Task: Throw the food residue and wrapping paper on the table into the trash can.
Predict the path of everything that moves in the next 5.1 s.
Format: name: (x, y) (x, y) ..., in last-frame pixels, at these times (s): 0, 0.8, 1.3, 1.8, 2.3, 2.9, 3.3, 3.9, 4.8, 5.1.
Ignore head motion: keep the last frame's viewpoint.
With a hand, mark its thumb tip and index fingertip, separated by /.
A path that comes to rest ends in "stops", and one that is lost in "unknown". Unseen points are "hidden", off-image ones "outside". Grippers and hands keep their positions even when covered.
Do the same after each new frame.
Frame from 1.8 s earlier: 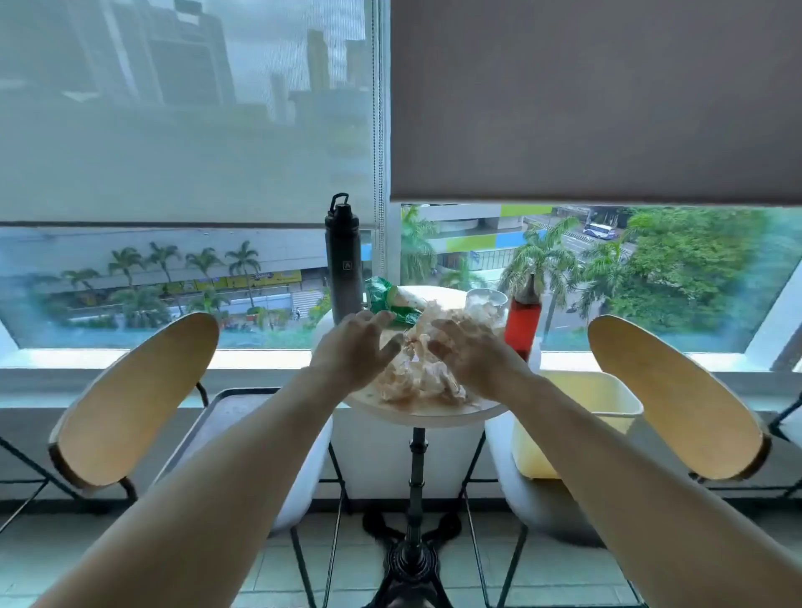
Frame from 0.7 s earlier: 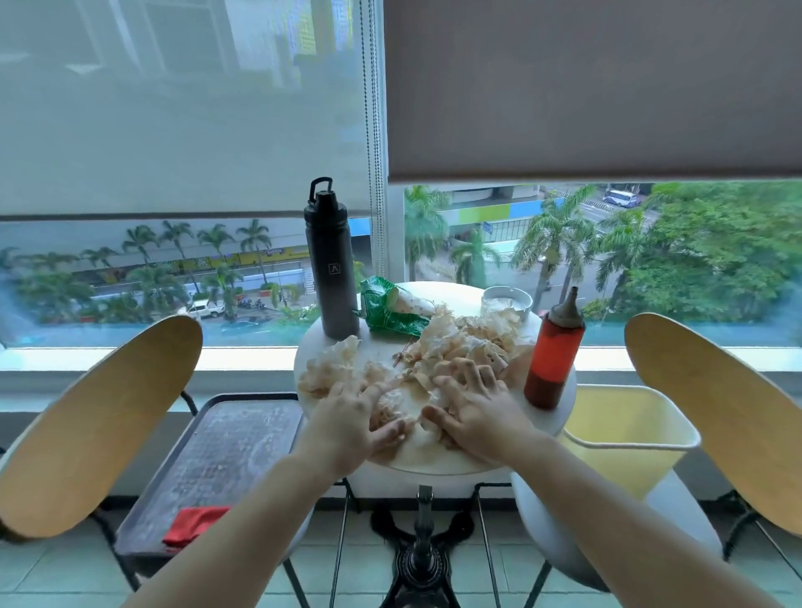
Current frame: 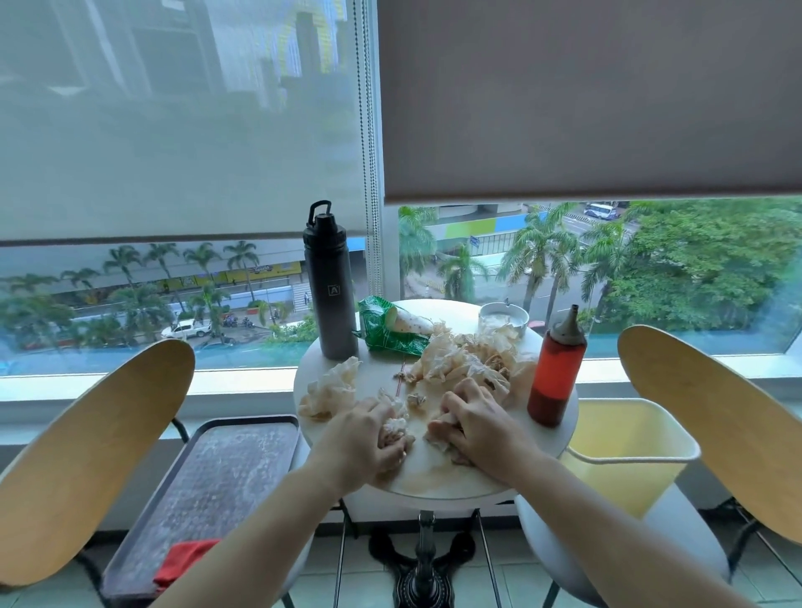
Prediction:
crumpled tissue wad: (391, 424) (392, 421) (386, 398) (433, 403) (595, 415) (641, 405) (621, 406) hidden hidden hidden
crumpled tissue wad: (447, 429) (470, 412) (472, 388) (500, 414) (653, 422) (686, 394) (669, 399) hidden hidden hidden
left hand: (410, 436)/(397, 405) (401, 432)/(393, 406) (393, 406)/(390, 392) (442, 416)/(444, 397) (614, 433)/(615, 391) (658, 402)/(653, 399) (632, 405)/(631, 395) (631, 433)/(608, 410) (610, 453)/(598, 439) (508, 454)/(505, 433)
right hand: (433, 428)/(448, 414) (454, 398)/(481, 410) (462, 368)/(476, 394) (490, 381)/(497, 418) (646, 381)/(636, 432) (685, 365)/(673, 387) (663, 377)/(661, 391) (627, 421)/(624, 417) (607, 441)/(610, 449) (539, 449)/(538, 450)

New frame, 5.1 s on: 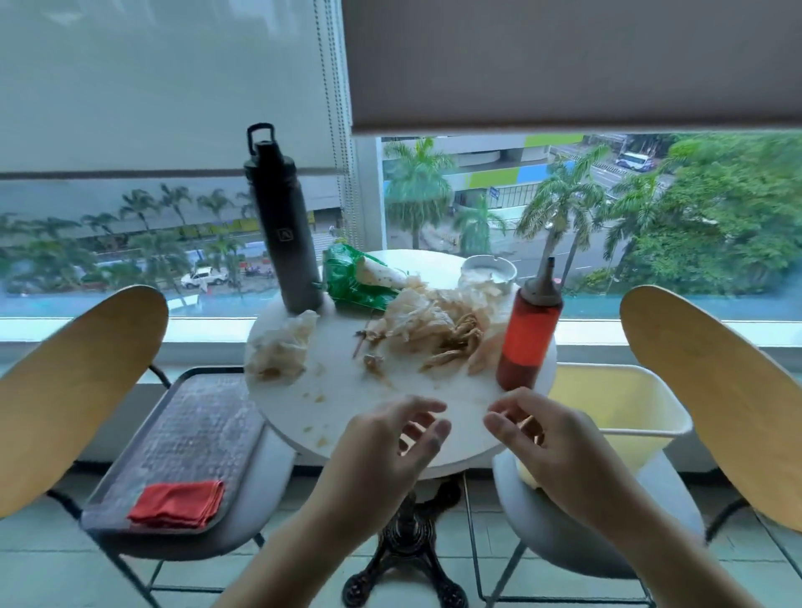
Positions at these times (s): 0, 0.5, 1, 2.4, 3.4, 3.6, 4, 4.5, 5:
stained white tissue: (281, 349) (281, 349) (300, 334) (288, 354) hidden hidden hidden hidden hidden
soiled tissue clump: (410, 318) (410, 318) (398, 319) (383, 351) (407, 318) (409, 318) (406, 320) (408, 327) (412, 332)
red straw: (360, 343) (360, 343) (360, 343) (360, 343) hidden hidden hidden (373, 334) (369, 336)
left hand: (449, 429)/(452, 404) (282, 408)/(293, 391) (294, 358)/(284, 323) (307, 343)/(309, 355) (376, 319)/(364, 322) (362, 320)/(360, 324) (357, 331)/(355, 330) (344, 337)/(347, 337) (346, 346)/(345, 340)
right hand: (491, 424)/(492, 424) (374, 377)/(387, 357) (355, 348)/(387, 301) (369, 354)/(387, 347) (377, 313)/(402, 318) (381, 312)/(407, 318) (380, 313)/(407, 322) (383, 322)/(407, 333) (387, 327)/(410, 338)

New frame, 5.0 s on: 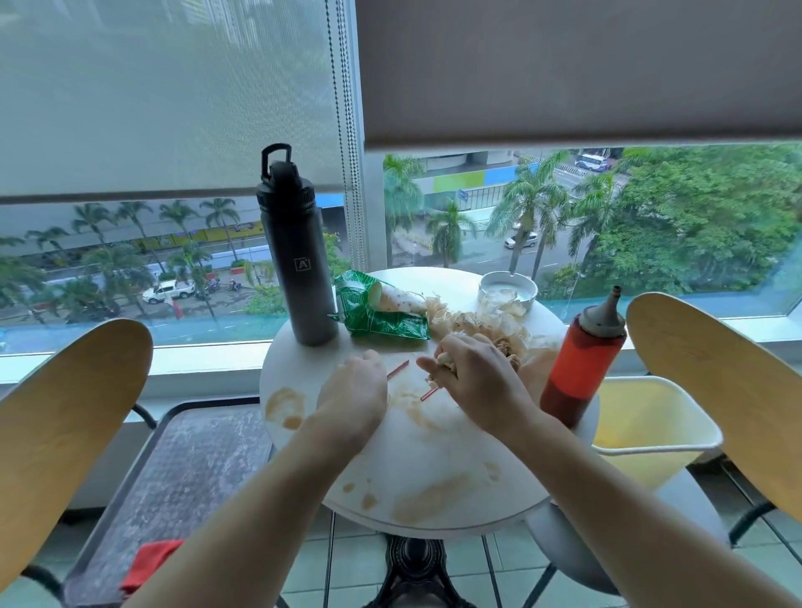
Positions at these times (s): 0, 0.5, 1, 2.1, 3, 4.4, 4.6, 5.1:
soiled tissue clump: (445, 364) (450, 384) (496, 446) (733, 408) (657, 390) hidden hidden hidden
red straw: (397, 370) (378, 351) (428, 399) (697, 399) (638, 379) hidden hidden hidden
left hand: (372, 382)/(371, 375) (373, 371)/(368, 389) (432, 409)/(419, 449) (686, 413)/(686, 410) (637, 390)/(636, 393) (657, 443)/(651, 440) (572, 435)/(571, 437) (434, 372)/(438, 372)
right hand: (423, 362)/(450, 373) (422, 366)/(435, 375) (466, 408)/(482, 433) (710, 372)/(716, 399) (641, 390)/(646, 388) (657, 422)/(652, 440) (578, 425)/(579, 441) (450, 351)/(457, 366)

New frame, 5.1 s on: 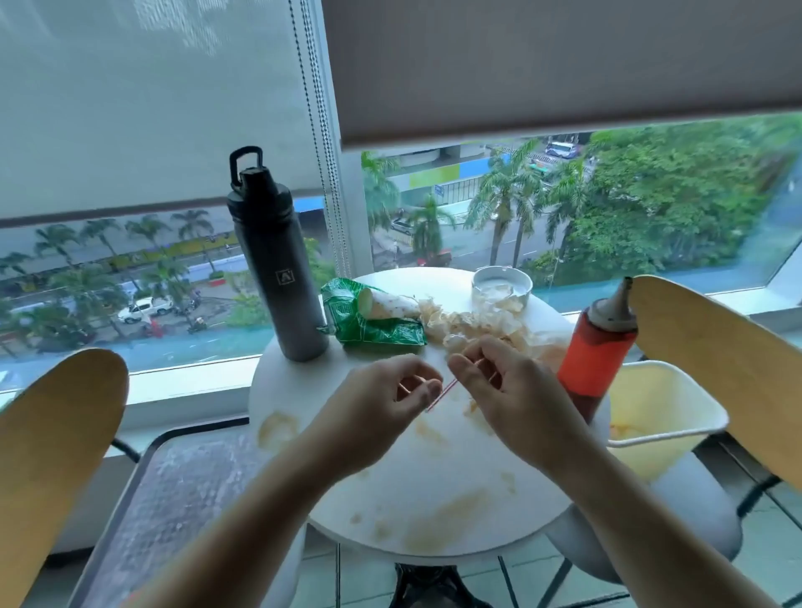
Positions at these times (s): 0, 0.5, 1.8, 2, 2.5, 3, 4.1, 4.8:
green wrapper with paper cup: (372, 316) (381, 313) (402, 327) (402, 331) (401, 339) (399, 335) (426, 392) (653, 436)
crumpled thin paper: (461, 325) (440, 314) (450, 315) (452, 316) (450, 321) (450, 317) (521, 406) (720, 417)
left hand: (438, 383)/(443, 383) (404, 325)/(398, 305) (391, 342)/(401, 303) (387, 342)/(392, 313) (381, 349)/(389, 315) (378, 340)/(378, 317) (397, 416)/(416, 398) (668, 457)/(679, 443)
right hand: (454, 360)/(463, 375) (427, 320)/(434, 301) (445, 313)/(442, 295) (447, 318)/(451, 325) (440, 319)/(447, 324) (429, 295)/(447, 326) (515, 344)/(516, 381) (750, 357)/(764, 410)

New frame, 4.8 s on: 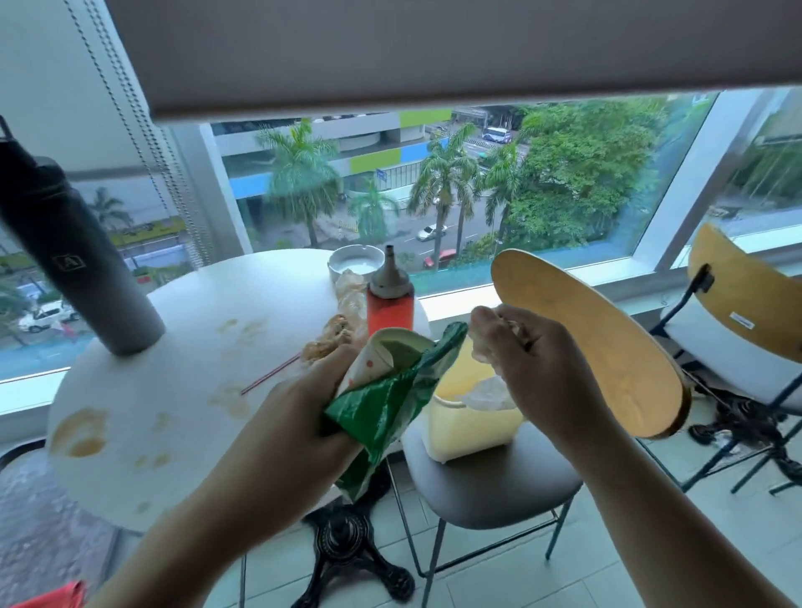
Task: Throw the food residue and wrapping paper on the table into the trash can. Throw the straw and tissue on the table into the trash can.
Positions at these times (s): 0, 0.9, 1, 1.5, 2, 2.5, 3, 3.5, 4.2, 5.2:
green wrapper with paper cup: (391, 391) (503, 329) (496, 330) (475, 392) stops
crumpled thin paper: (495, 370) (534, 317) (526, 322) (509, 355) hidden hidden hidden hidden hidden hidden
brown-stained tissue bunch: (338, 331) (338, 331) (338, 331) (338, 331) (338, 331) (338, 331) (338, 331) (338, 331) (342, 312) (345, 334)
left hand: (374, 408)/(391, 394) (492, 344)/(495, 326) (487, 345)/(489, 323) (495, 385)/(465, 322) (494, 355)/(479, 349) (466, 390)/(462, 375) (311, 393)/(318, 388) (223, 380)/(236, 370) (204, 364)/(219, 354) (202, 359)/(219, 355)
right hand: (479, 312)/(487, 358) (528, 292)/(526, 308) (521, 303)/(516, 316) (507, 334)/(497, 330) (503, 332)/(498, 341) (472, 358)/(467, 366) (349, 399)/(345, 402) (261, 365)/(266, 366) (294, 314)/(335, 283) (267, 323)/(299, 338)

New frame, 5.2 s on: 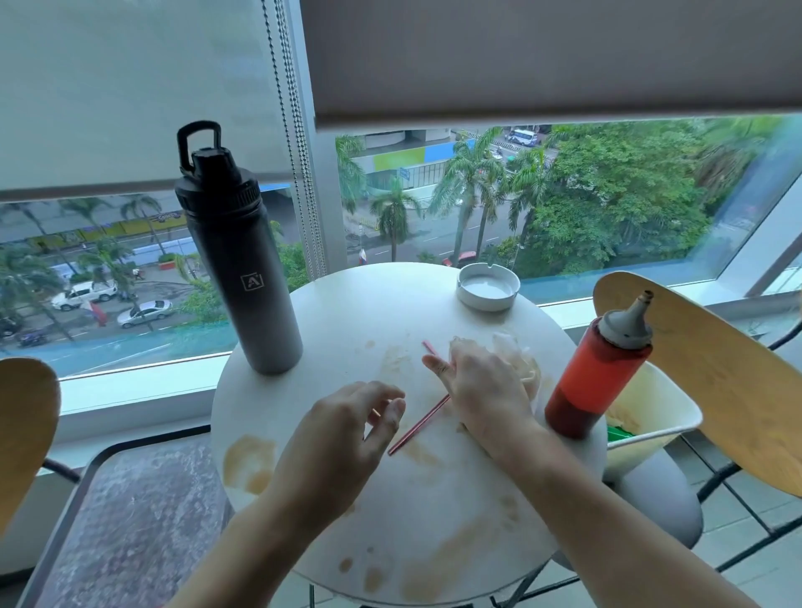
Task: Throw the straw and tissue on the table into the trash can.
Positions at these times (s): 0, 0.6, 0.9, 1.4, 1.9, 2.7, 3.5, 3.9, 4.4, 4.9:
brown-stained tissue bunch: (511, 370) (473, 346) (496, 344) (513, 354) (512, 354) (511, 345) hidden hidden hidden (518, 357)
red straw: (419, 425) (419, 425) (419, 425) (434, 410) (426, 421) (420, 417) (462, 374) (469, 381) (448, 397) (450, 401)
red straw: (430, 350) (430, 350) (430, 350) (449, 380) (448, 381) (470, 350) (496, 329) (496, 325) (490, 335) (488, 364)
red straw: hidden hidden (470, 411) (470, 411) (470, 411) (470, 411) (470, 411) (480, 404) (461, 418) (445, 413)
left hand: (401, 400)/(407, 393) (393, 413)/(399, 408) (407, 417)/(409, 408) (422, 410)/(413, 414) (407, 423)/(399, 418) (402, 431)/(402, 418) (468, 390)/(452, 389) (471, 396)/(467, 398) (430, 420)/(419, 414) (407, 434)/(411, 427)
right hand: (428, 352)/(454, 369) (450, 341)/(475, 368) (472, 331)/(490, 342) (465, 381)/(472, 379) (470, 391)/(475, 386) (481, 363)/(482, 358) (489, 336)/(501, 355) (488, 338)/(493, 346) (483, 346)/(489, 354) (480, 372)/(488, 384)

